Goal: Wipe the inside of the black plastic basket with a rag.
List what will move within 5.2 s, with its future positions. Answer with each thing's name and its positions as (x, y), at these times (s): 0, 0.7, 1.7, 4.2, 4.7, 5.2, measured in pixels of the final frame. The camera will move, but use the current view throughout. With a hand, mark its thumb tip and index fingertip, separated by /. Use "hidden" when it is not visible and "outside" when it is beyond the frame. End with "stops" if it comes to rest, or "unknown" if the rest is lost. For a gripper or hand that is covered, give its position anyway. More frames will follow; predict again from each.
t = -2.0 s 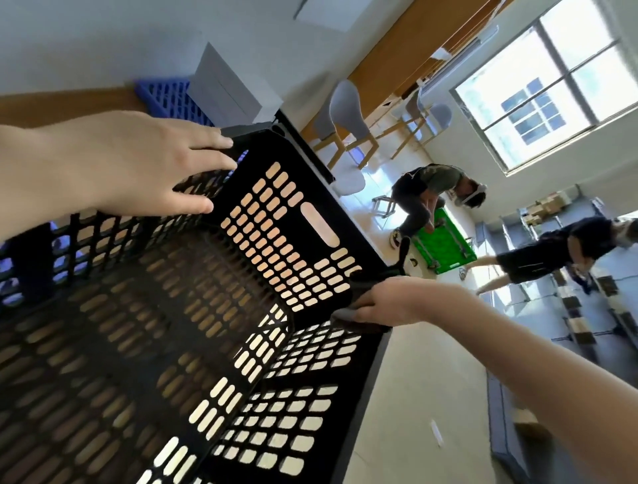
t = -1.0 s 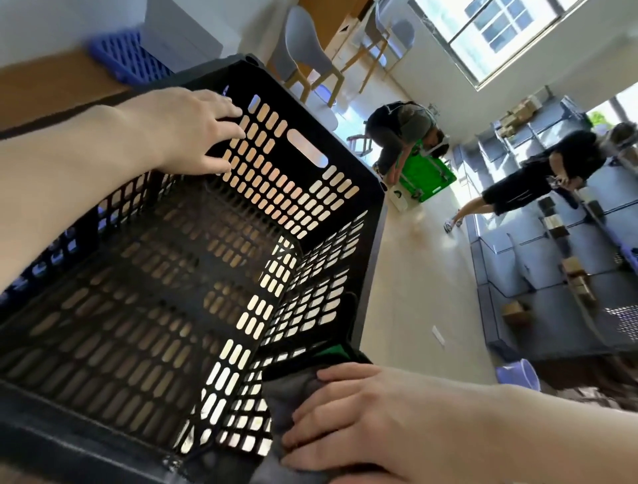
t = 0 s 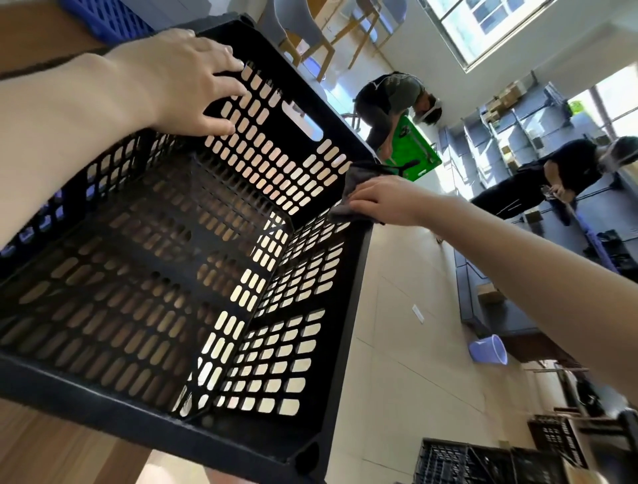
grey cleaning rag: (359, 192) (305, 388) (329, 264) hidden (360, 201) (289, 242)
right hand: (347, 204)/(347, 208) (318, 414)/(294, 396) (322, 278)/(317, 281) unknown

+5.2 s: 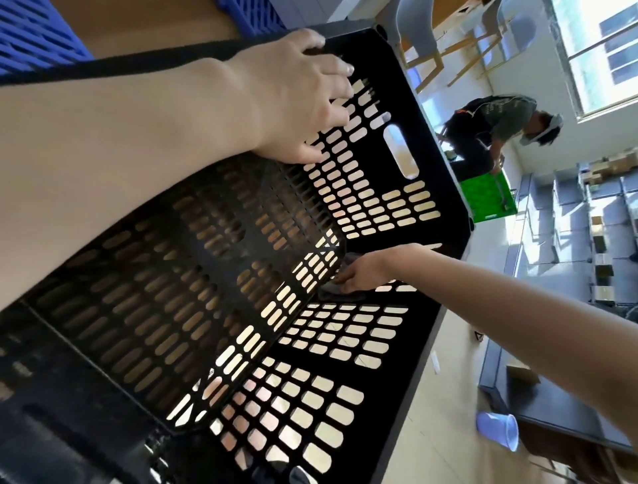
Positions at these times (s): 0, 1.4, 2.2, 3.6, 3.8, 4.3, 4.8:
grey cleaning rag: (341, 279) (351, 258) (381, 250) (345, 259) (346, 257) (432, 245) (342, 261)
left hand: (386, 250)/(402, 210) (362, 183)/(367, 163) (313, 159)/(341, 119) stops
right hand: (335, 289)/(331, 282) (345, 278)/(329, 267) (370, 269)/(359, 263) (343, 270)/(334, 263) (343, 269)/(335, 262) (417, 256)/(407, 256) (341, 271)/(334, 267)

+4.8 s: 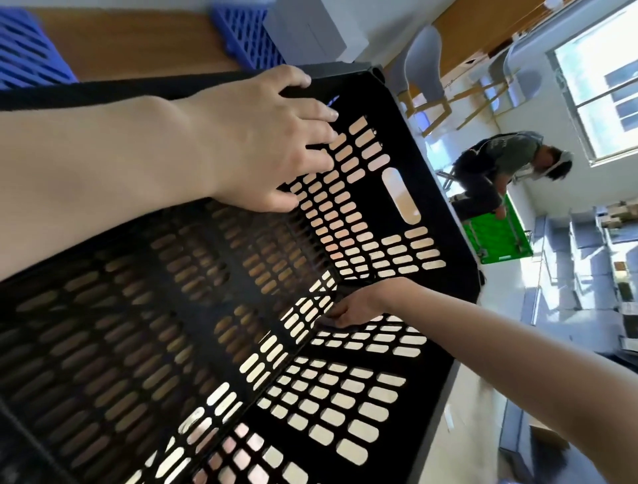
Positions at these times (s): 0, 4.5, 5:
grey cleaning rag: (336, 309) (325, 426) (265, 417)
right hand: (334, 323)/(328, 315) (317, 452)/(305, 428) (262, 448)/(251, 417)

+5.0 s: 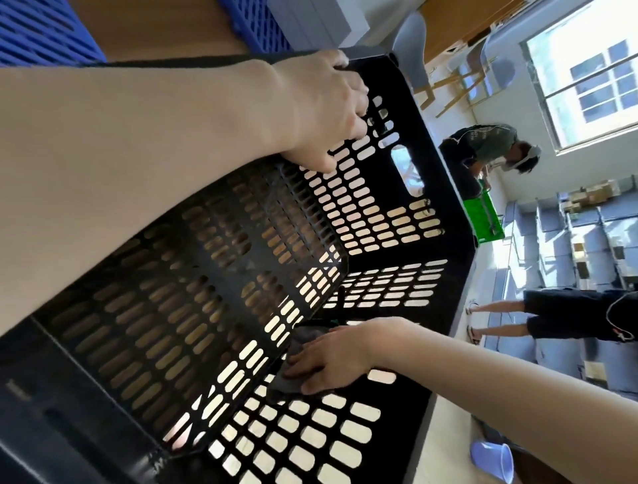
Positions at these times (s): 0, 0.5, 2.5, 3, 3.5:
grey cleaning rag: (297, 361) (363, 377) hidden hidden outside
right hand: (299, 384)/(283, 364) (369, 394)/(342, 382) unknown

